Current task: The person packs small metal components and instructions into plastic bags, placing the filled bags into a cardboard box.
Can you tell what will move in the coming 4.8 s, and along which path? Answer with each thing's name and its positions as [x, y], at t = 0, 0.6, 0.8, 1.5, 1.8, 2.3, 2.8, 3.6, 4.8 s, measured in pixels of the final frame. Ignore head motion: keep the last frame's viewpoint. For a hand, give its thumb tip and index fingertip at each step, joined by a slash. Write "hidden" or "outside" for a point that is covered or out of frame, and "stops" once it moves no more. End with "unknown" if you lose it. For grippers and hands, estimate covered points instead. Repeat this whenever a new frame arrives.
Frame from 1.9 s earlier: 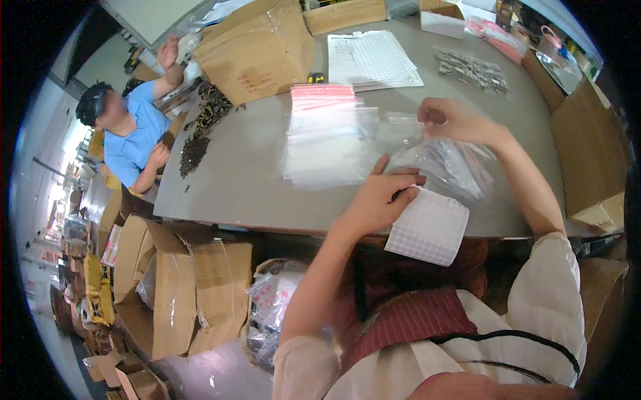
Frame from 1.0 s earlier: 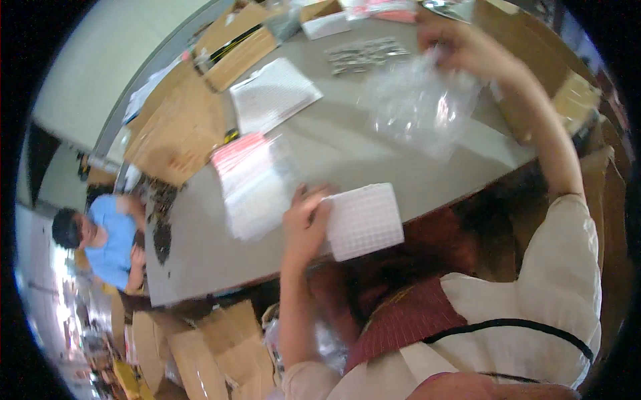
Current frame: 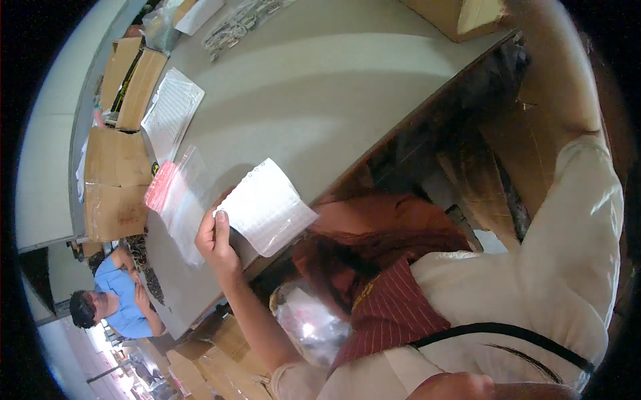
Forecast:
white sheet of round stickers: [267, 207] [261, 211] [251, 214] [243, 219] [255, 203] [263, 192] [272, 196] stops
left hand: [219, 213]/[229, 209] [214, 216]/[222, 212] [211, 216]/[216, 211] [216, 212]/[217, 203] [227, 202]/[221, 200] [234, 192]/[222, 189] [246, 190]/[234, 180] [240, 192]/[224, 184] [235, 197]/[233, 191]
right hand: [270, 23]/[239, 27] [242, 191]/[233, 176] [237, 183]/[231, 172] [220, 193]/[211, 196] [197, 181]/[201, 175] [227, 148]/[227, 137] [195, 185]/[190, 179] [217, 160]/[216, 152] [229, 188]/[218, 189]

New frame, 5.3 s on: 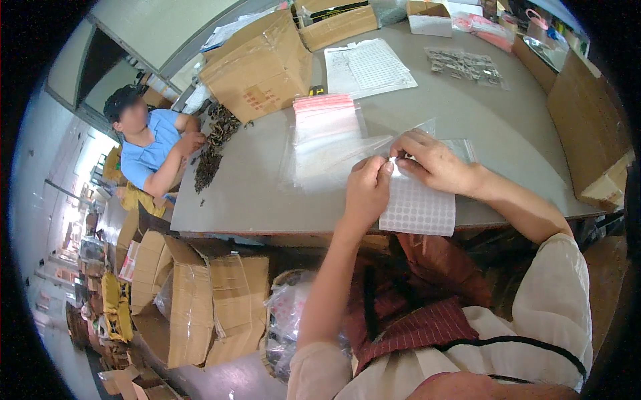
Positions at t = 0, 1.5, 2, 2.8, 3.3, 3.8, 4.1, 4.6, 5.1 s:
white sheet of round stickers: [419, 200] [425, 210] [428, 211] [427, 220] [428, 220] [425, 222] [420, 219] [422, 223] [425, 229]
bunch of clear zip bags: hidden [428, 155] [428, 155] [428, 155] [427, 145] [435, 150] [439, 155] [449, 161] [457, 147]
left hand: [389, 166]/[384, 169] [402, 175]/[401, 162] [406, 177]/[405, 168] [414, 182]/[416, 170] [414, 183]/[418, 171] [409, 184]/[411, 175] [404, 181]/[411, 168] [407, 184]/[411, 168] [411, 190]/[418, 176]
right hand: [404, 165]/[399, 155] [401, 111]/[402, 108] [369, 131]/[377, 126] [349, 134]/[347, 126] [381, 114]/[390, 97] [420, 110]/[431, 108] [461, 132]/[470, 135] [469, 151]/[467, 131] [489, 131]/[486, 119]

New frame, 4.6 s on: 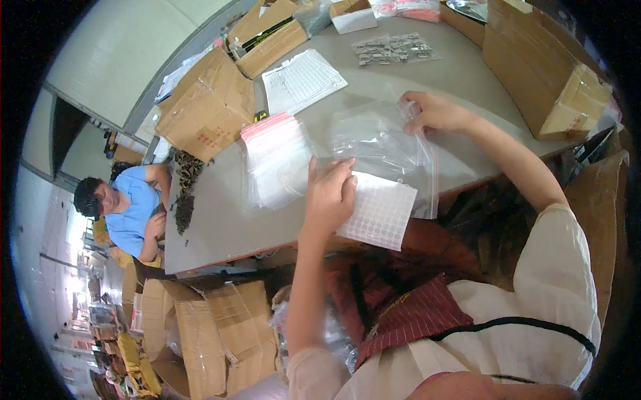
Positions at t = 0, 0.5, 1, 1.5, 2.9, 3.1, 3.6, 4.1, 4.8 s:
white sheet of round stickers: [378, 210] [382, 215] [382, 209] [382, 211] [378, 197] [372, 194] [362, 202] [362, 186] [354, 194]
bunch of clear zip bags: [386, 145] [395, 129] [404, 144] [409, 131] [401, 165] [434, 124] [552, 41] hidden hidden
left hand: [353, 178]/[354, 163] [358, 183]/[361, 168] [353, 178]/[353, 161] [354, 181]/[354, 165] [343, 176]/[342, 166] [335, 177]/[333, 174] [328, 184]/[330, 177] [320, 175]/[317, 177] [326, 177]/[324, 176]
right hand: [407, 129]/[403, 111] [425, 104]/[421, 93] [444, 134]/[438, 132] [449, 122]/[448, 120] [425, 170]/[425, 160] [474, 111]/[469, 98] [547, 15]/[545, 10] [397, 152]/[386, 128] [370, 151]/[366, 145]

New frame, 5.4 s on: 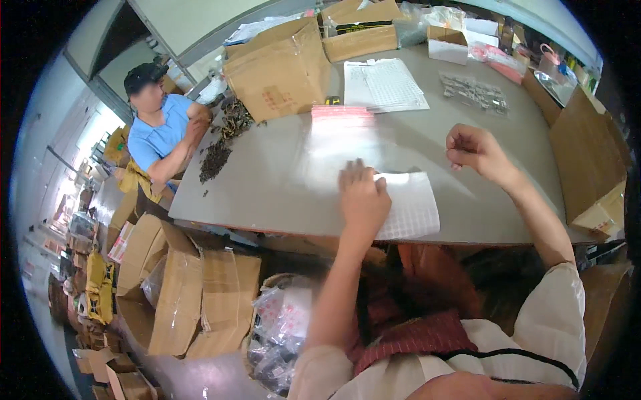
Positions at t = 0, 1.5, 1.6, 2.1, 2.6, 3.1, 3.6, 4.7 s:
white sheet of round stickers: [406, 206] [421, 217] [421, 215] [410, 197] [407, 201] [404, 212] [407, 215] [423, 232]
clear zip bag: hidden [389, 149] [413, 156] [438, 147] stops
left hand: [384, 181]/[376, 171] [409, 192]/[403, 183] [408, 188]/[401, 181] [387, 172]/[385, 175] [393, 185]/[388, 177] [385, 179]/[387, 179] [391, 183]/[387, 183] [416, 205]/[419, 189]
right hand: [450, 158]/[451, 154] [420, 154]/[426, 147] [431, 159]/[438, 151] [416, 180]/[413, 172] [412, 173]/[410, 173] [411, 177]/[409, 183] [415, 182]/[415, 172] [399, 161]/[402, 161]

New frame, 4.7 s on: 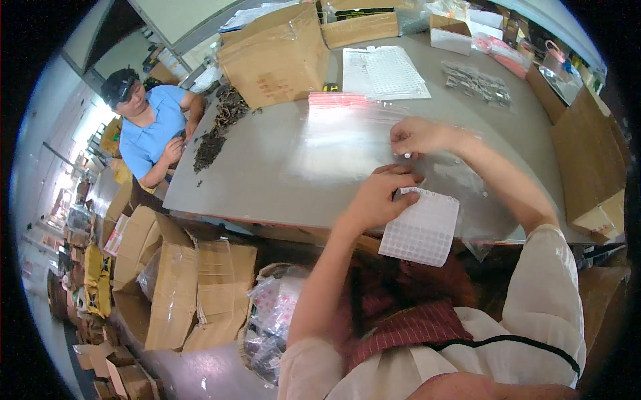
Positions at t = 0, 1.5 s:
white sheet of round stickers: [421, 226] [411, 202]
clear zip bag: [386, 145] [423, 123]
left hand: [415, 197]/[418, 181] [388, 171]/[378, 162]
right hand: [397, 150]/[401, 150] [401, 165]/[402, 157]

